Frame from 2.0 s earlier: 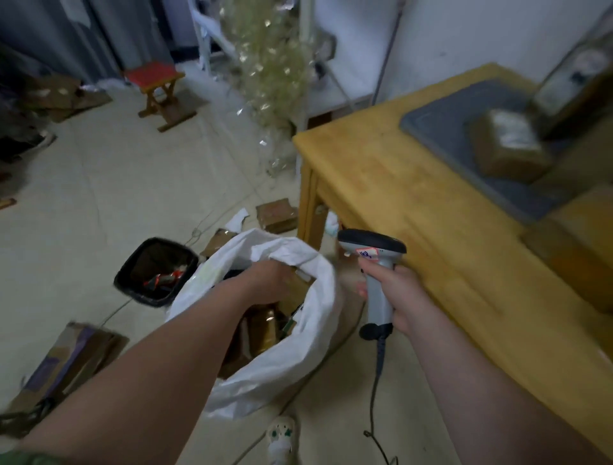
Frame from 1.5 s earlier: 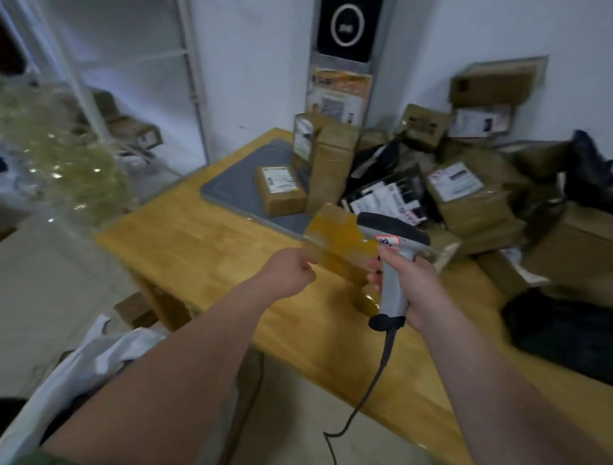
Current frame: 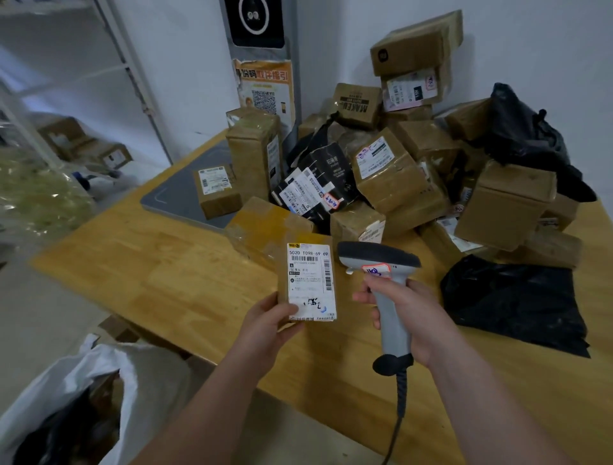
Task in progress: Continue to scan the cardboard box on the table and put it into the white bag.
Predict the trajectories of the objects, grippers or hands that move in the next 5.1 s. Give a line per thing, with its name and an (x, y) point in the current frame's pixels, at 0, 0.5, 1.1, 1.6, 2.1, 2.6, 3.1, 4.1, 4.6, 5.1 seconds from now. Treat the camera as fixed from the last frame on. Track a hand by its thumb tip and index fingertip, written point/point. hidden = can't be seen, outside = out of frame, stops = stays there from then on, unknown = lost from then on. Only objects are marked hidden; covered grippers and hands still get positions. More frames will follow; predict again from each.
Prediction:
grey handheld barcode scanner: (387, 292) (312, 291) (129, 318) (54, 374) (110, 322) (282, 250) (318, 230) (310, 244) (300, 249) (287, 233)
small cardboard box with white label: (306, 278) (235, 281) (75, 319) outside hidden hidden hidden hidden (84, 421) (84, 421)
yellow-taped cardboard box: (263, 230) (263, 230) (263, 230) (263, 230) (263, 230) (261, 233) (280, 243) (256, 266) (251, 269) (251, 268)
left hand: (296, 309)/(298, 296) (233, 314)/(229, 294) (80, 357)/(82, 336) outside (60, 340)/(70, 332) (219, 240)/(218, 227) (250, 241)/(232, 219) (212, 256)/(213, 267) (219, 264)/(195, 249) (226, 268)/(198, 246)
right hand: (360, 276)/(358, 282) (280, 280)/(283, 287) (95, 314)/(103, 320) (15, 373)/(34, 372) (80, 319)/(92, 320) (261, 240)/(265, 242) (303, 221)/(301, 227) (290, 235)/(288, 246) (276, 242)/(283, 249) (287, 251)/(295, 242)

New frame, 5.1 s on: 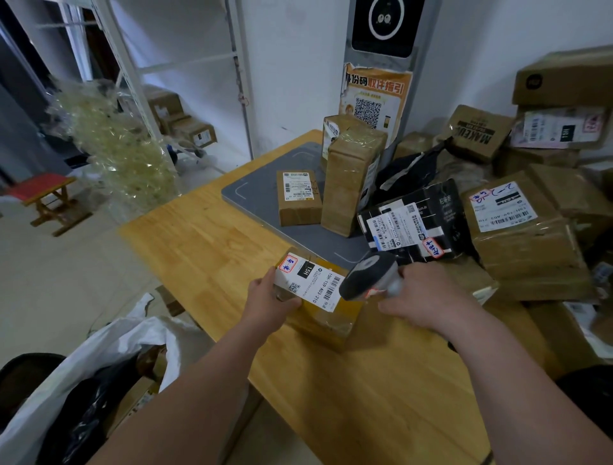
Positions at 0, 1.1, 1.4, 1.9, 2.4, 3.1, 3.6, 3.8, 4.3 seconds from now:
grey handheld barcode scanner: (383, 283) (380, 291) (346, 298) (177, 298) (156, 370) (178, 378) (183, 351) (214, 304) (362, 220)
yellow-taped cardboard box: (319, 295) (315, 296) (293, 296) (141, 330) (66, 400) (131, 405) (134, 393) hidden hidden
left hand: (299, 296)/(274, 262) (299, 299)/(267, 265) (258, 297)/(246, 288) (71, 360)/(88, 350) (40, 412)/(25, 413) (108, 410)/(84, 420) (122, 373)/(124, 375) (165, 311)/(168, 306) (281, 225)/(278, 216)
right hand: (378, 304)/(392, 297) (368, 312)/(376, 306) (319, 303)/(326, 293) (151, 309)/(159, 299) (132, 372)/(151, 370) (162, 385)/(168, 381) (157, 355)/(172, 350) (189, 306)/(199, 301) (336, 214)/(343, 215)

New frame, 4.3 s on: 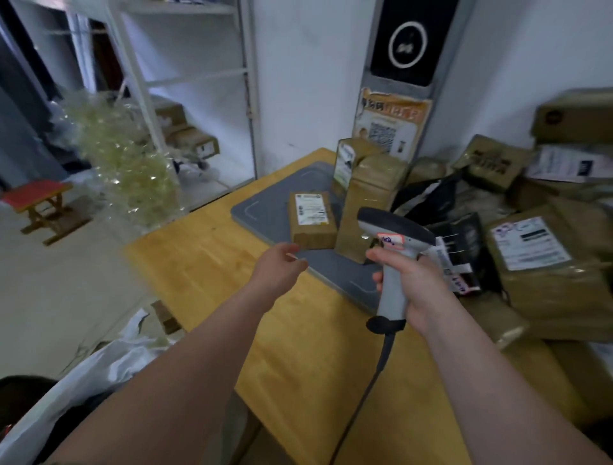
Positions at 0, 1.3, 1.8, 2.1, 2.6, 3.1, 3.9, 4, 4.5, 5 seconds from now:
grey handheld barcode scanner: (395, 259) (420, 277) (350, 304) (270, 314) (119, 359) (136, 412) (205, 408) (212, 418) (215, 417) (204, 365)
tall brown cardboard box: (370, 204) (320, 279) (268, 312) (202, 326) (33, 384) (5, 442) (163, 409) (172, 410) (178, 400) (178, 400)
left hand: (304, 258)/(298, 246) (288, 248)/(275, 228) (218, 290)/(200, 269) (143, 310)/(131, 288) outside outside (152, 414)/(142, 421) (155, 421)/(146, 435) (150, 438)/(151, 428) (149, 363)/(156, 362)
right hand: (368, 252)/(372, 251) (391, 273)/(390, 275) (317, 310)/(320, 315) (239, 326)/(242, 324) (90, 371)/(92, 374) (109, 417)/(130, 406) (187, 411)/(197, 414) (195, 424)/(204, 428) (199, 421)/(211, 421) (178, 363)/(186, 369)

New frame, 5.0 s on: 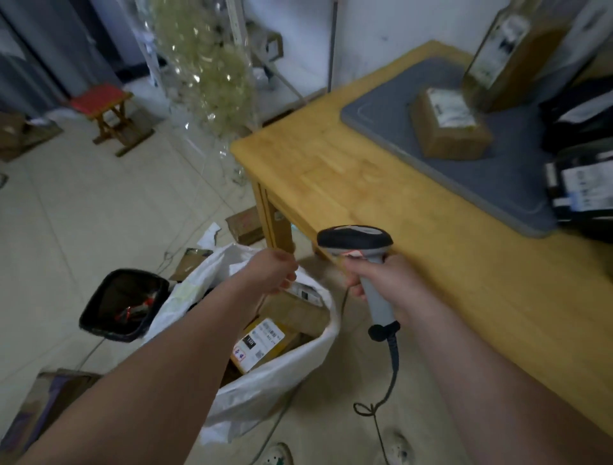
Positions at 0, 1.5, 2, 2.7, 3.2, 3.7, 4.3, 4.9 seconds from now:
grey handheld barcode scanner: (368, 268) outside outside outside outside outside outside (523, 230)
black box with white labels: (582, 187) (553, 194) (499, 150) (476, 214) (486, 225) (469, 220) (450, 222) (329, 222)
left hand: (295, 262)/(298, 263) outside outside/(567, 142) (551, 211)/(505, 180) (568, 232)/(528, 221) (574, 266)/(499, 224) (544, 274)/(474, 233) (350, 274)/(307, 245)
right hand: (341, 264)/(345, 271) outside outside outside outside outside outside (470, 209)/(482, 232)

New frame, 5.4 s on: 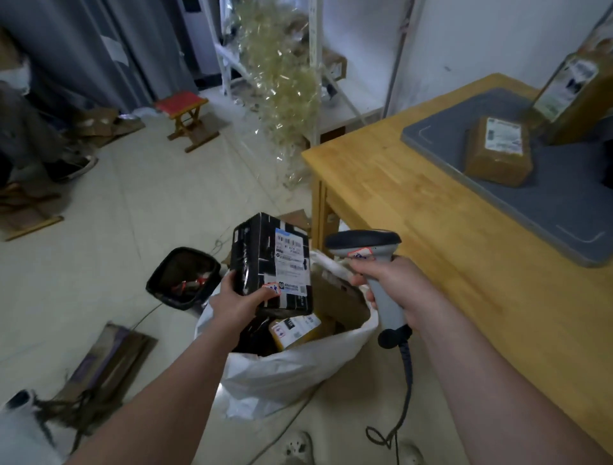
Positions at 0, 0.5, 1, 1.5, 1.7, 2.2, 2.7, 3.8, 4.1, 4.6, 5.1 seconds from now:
grey handheld barcode scanner: (376, 273) (322, 326) (328, 339) (318, 348) (331, 336) (336, 348) (347, 337) outside outside outside outside
black box with white labels: (272, 266) (252, 331) (237, 365) (219, 360) (255, 366) (250, 356) (244, 354) hidden hidden hidden hidden
small clear-taped cardboard box: outside outside outside outside outside outside outside outside outside outside (592, 279)
large white woven bag: (287, 336) (287, 336) (287, 336) (265, 321) (276, 316) (280, 321) (278, 315) (388, 263) stops
left hand: (280, 291)/(246, 271) (261, 346)/(246, 315) (259, 329)/(239, 323) (267, 353)/(242, 340) (282, 344)/(264, 322) (269, 337)/(255, 322) (267, 351)/(259, 334) outside outside outside (553, 256)/(546, 243)
right hand: (348, 262)/(349, 270) (303, 320)/(312, 324) (317, 339)/(321, 344) (304, 346)/(310, 351) (316, 331)/(321, 338) (321, 346)/(326, 354) (330, 330)/(337, 336) outside outside outside outside

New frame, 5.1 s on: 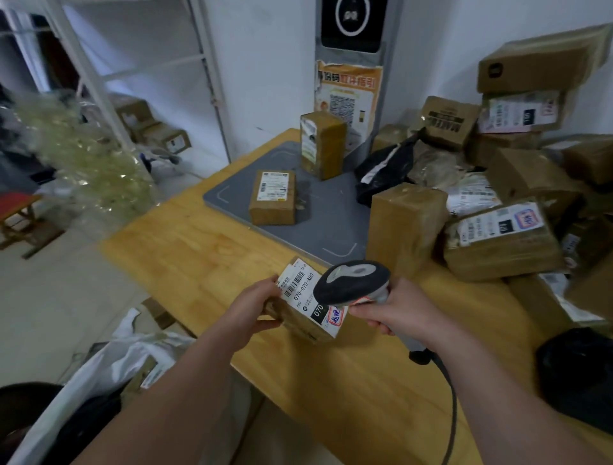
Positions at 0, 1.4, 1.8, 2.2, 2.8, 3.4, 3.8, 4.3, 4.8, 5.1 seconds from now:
grey handheld barcode scanner: (374, 297) (149, 371) (140, 395) (230, 338) (483, 252) (509, 252) (516, 256) (494, 321) (555, 351) (577, 368)
small clear-taped cardboard box: (308, 300) (20, 412) (66, 462) outside hidden hidden hidden hidden hidden hidden
medium cardboard box with scribbled label: (404, 228) (404, 228) (404, 228) (404, 228) (407, 236) (407, 244) (405, 263) (408, 295) (458, 311) (465, 314)
left hand: (280, 290)/(284, 277) (37, 401)/(21, 396) (60, 428)/(48, 428) (161, 327)/(170, 322) (398, 242)/(377, 217) (441, 255)/(425, 210) (419, 259)/(403, 265) (397, 288)/(379, 274) (454, 334)/(464, 310) (467, 338)/(481, 314)
right hand: (347, 309)/(354, 306) (121, 394)/(131, 385) (112, 413)/(122, 400) (207, 346)/(212, 349) (457, 235)/(459, 241) (491, 234)/(493, 236) (501, 236)/(505, 242) (473, 299)/(470, 304) (535, 325)/(525, 326) (557, 340)/(542, 339)

